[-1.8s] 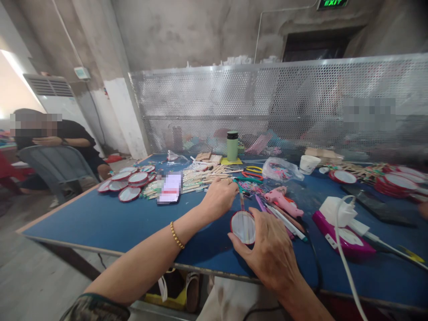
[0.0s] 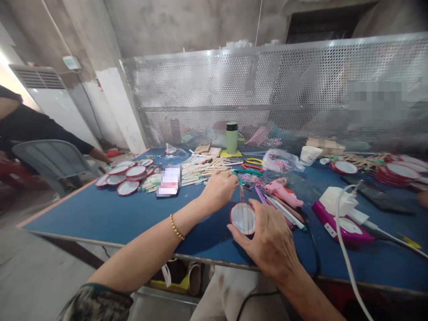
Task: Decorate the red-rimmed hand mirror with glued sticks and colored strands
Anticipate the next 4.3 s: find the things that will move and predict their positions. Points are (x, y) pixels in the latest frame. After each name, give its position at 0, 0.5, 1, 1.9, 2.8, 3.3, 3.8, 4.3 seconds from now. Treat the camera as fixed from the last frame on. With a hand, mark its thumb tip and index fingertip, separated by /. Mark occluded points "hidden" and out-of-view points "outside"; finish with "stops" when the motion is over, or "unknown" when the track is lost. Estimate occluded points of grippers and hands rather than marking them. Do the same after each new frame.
red-rimmed hand mirror with handle: (243, 218) (242, 219) (242, 219) (242, 218) (238, 204) stops
left hand: (236, 182)/(236, 185) (236, 182)/(235, 186) (237, 183)/(235, 186) (236, 182)/(235, 186) (232, 171)/(234, 175) stops
right hand: (231, 220)/(247, 200) (232, 220)/(247, 200) (231, 220)/(248, 202) (232, 220)/(248, 201) (229, 205)/(243, 187) stops

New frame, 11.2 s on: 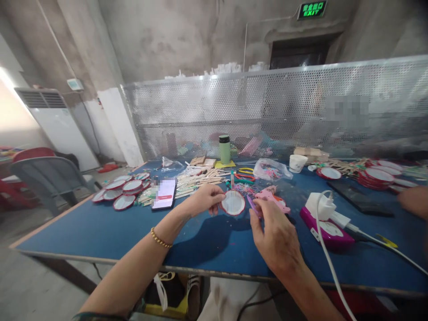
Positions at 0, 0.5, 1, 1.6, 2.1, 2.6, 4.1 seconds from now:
red-rimmed hand mirror with handle: (233, 202) (245, 210) (241, 213) (240, 214) (240, 214) (242, 213) (242, 202)
left hand: (228, 198)/(223, 204) (238, 203)/(237, 209) (236, 205)/(236, 208) (231, 205)/(236, 208) (231, 205)/(236, 208) (237, 216)/(237, 210) (230, 202)/(225, 209)
right hand: (251, 209)/(250, 202) (253, 207)/(253, 218) (249, 212)/(250, 221) (250, 213)/(250, 222) (249, 213)/(250, 222) (251, 212)/(252, 221) (251, 207)/(249, 210)

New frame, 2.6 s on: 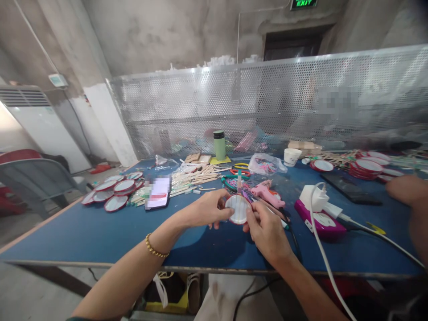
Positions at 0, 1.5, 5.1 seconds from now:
red-rimmed hand mirror with handle: (237, 210) (237, 198) hidden
left hand: (233, 213)/(232, 206) (225, 198)/(220, 206) (260, 160)/(259, 157)
right hand: (246, 208)/(248, 217) (246, 203)/(245, 206) unknown

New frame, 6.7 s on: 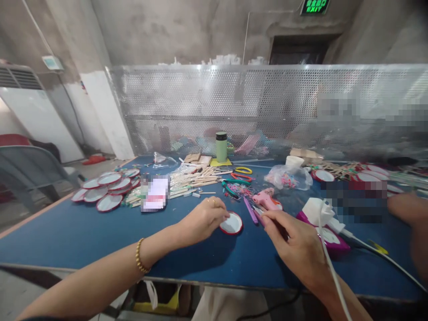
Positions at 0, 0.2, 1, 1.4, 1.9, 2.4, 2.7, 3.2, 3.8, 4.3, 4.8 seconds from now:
left hand: (225, 218)/(229, 221) (227, 221)/(227, 209) (220, 182)/(223, 186) (229, 191)/(232, 193) (233, 187)/(236, 190) unknown
right hand: (266, 217)/(259, 219) (257, 210)/(251, 213) (243, 172)/(241, 178) (245, 174)/(244, 183) (246, 178)/(245, 186) (247, 179)/(245, 186) (249, 178)/(247, 185) (232, 188)/(233, 194) (233, 191)/(233, 197) (236, 189)/(230, 187) (238, 183)/(234, 182)

